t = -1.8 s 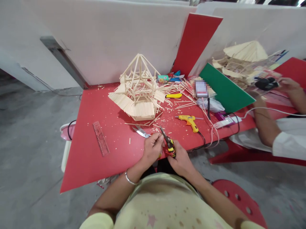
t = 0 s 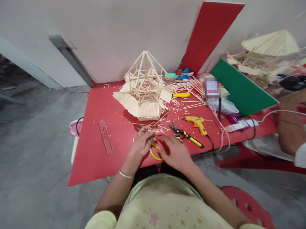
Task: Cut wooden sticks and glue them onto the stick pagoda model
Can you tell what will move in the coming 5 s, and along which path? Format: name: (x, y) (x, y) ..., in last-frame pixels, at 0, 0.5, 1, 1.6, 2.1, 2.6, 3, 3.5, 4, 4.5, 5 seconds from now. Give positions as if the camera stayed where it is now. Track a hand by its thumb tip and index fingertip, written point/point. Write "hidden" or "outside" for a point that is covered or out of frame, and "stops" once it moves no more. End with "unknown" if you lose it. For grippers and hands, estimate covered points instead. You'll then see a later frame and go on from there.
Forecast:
scissors with yellow and red handles: (153, 147) (158, 142) (157, 145) (158, 144) (160, 144) (161, 144) (161, 144) (161, 145) (162, 145) (158, 143) (157, 142)
short wooden stick: (154, 133) (140, 132) (141, 132) (143, 131) (144, 131) (145, 131) (146, 131) (146, 133) (148, 134) (147, 134) (156, 130)
left hand: (154, 132)/(149, 130) (139, 132)/(136, 131) (143, 134)/(141, 132) (144, 134)/(141, 133) (146, 134)/(143, 133) (147, 133)/(144, 133) (148, 132)/(145, 132) (149, 135)/(145, 133) (150, 135)/(147, 135) (145, 130)/(145, 133) (152, 123)/(154, 126)
right hand: (163, 148)/(160, 138) (160, 152)/(162, 135) (156, 148)/(158, 135) (156, 149)/(158, 138) (158, 149)/(160, 137) (159, 149)/(161, 137) (159, 149)/(160, 137) (159, 149)/(161, 139) (160, 149)/(163, 139) (161, 146)/(163, 137) (162, 133)/(159, 130)

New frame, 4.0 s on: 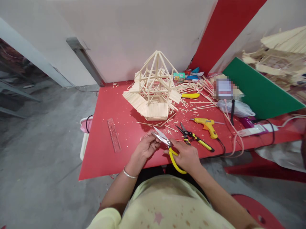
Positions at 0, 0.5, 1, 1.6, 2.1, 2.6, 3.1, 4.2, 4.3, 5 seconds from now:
scissors with yellow and red handles: (170, 146) (166, 143) stops
yellow hot glue gun: (207, 124) (207, 124) (207, 124) (207, 124) (207, 124) (207, 124) (207, 124) (207, 124) (207, 124) (199, 110)
short wooden stick: (156, 134) (156, 134) (166, 130) (170, 111) (170, 111) (170, 111) (170, 111) hidden hidden hidden
left hand: (158, 135)/(155, 135) (154, 130)/(153, 133) (161, 124)/(163, 127) (170, 110)/(171, 111) stops
right hand: (168, 150)/(171, 141) (169, 147)/(171, 138) (171, 134)/(168, 131) (171, 118)/(172, 115) (171, 119)/(170, 114) (171, 119)/(170, 114) (171, 119)/(170, 114) (176, 127)/(176, 121) (188, 128)/(189, 123) unknown

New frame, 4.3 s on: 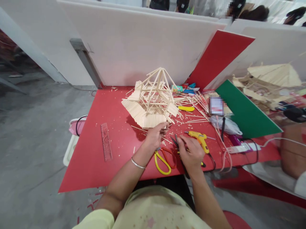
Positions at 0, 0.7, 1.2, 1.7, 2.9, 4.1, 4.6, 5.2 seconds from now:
yellow hot glue gun: (200, 138) (194, 124) (187, 110) (178, 110) (179, 111) (178, 116) (177, 112) (210, 122)
left hand: (167, 122)/(166, 124) (167, 123)/(167, 125) (167, 127)/(167, 130) (167, 126)/(166, 129) (167, 122)/(167, 125) (170, 130)/(168, 129) stops

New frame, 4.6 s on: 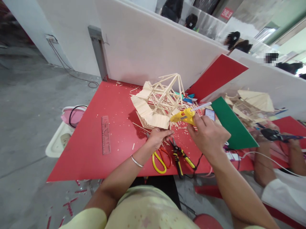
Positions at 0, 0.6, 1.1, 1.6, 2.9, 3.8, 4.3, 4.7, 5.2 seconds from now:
yellow hot glue gun: (185, 116) (210, 129) (197, 147) stops
short wooden stick: hidden hidden hidden (170, 130) (170, 123) stops
left hand: (174, 131)/(172, 130) (175, 130)/(171, 131) (174, 131)/(171, 130) (174, 131)/(170, 129) (172, 130)/(169, 125) stops
right hand: (193, 123)/(194, 115) (199, 138)/(212, 135) (181, 141)/(179, 138) (173, 130)/(170, 130) (170, 126)/(171, 128) stops

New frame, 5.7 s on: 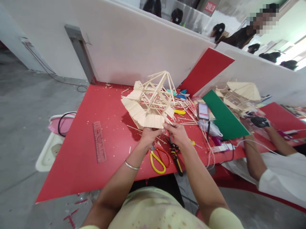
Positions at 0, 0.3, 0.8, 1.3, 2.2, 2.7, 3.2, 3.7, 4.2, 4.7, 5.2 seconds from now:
left hand: (166, 131)/(162, 122) (166, 130)/(162, 123) (166, 130)/(162, 122) (166, 130)/(161, 121) (166, 130)/(162, 124) (166, 130)/(162, 123) (166, 130)/(162, 124) (165, 130)/(162, 121) (167, 131)/(164, 125) (167, 132)/(164, 129) (162, 138)/(163, 140)
right hand: (164, 125)/(166, 127) (164, 125)/(166, 127) (164, 125)/(166, 128) (163, 125)/(166, 128) (164, 125)/(166, 128) (170, 129)/(169, 130) (168, 129)/(167, 125) (166, 129)/(164, 122) (169, 130)/(166, 123) (173, 134)/(170, 129) (173, 147)/(171, 145)

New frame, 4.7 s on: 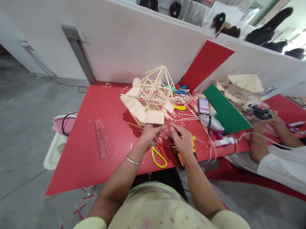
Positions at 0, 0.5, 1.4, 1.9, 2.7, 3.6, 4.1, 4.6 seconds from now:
short wooden stick: hidden (162, 130) (172, 131) (170, 129) (169, 125) (166, 122) (166, 120) (165, 120)
left hand: (167, 127)/(164, 124) (163, 133)/(163, 135) (175, 132)/(173, 132) (173, 130)/(171, 131) (165, 122)/(166, 125) stops
right hand: (173, 129)/(170, 124) (174, 142)/(172, 140) (176, 139)/(171, 139) (171, 138)/(168, 140) (172, 133)/(169, 137) (168, 130)/(163, 133) (167, 127)/(163, 131) (166, 125)/(163, 129)

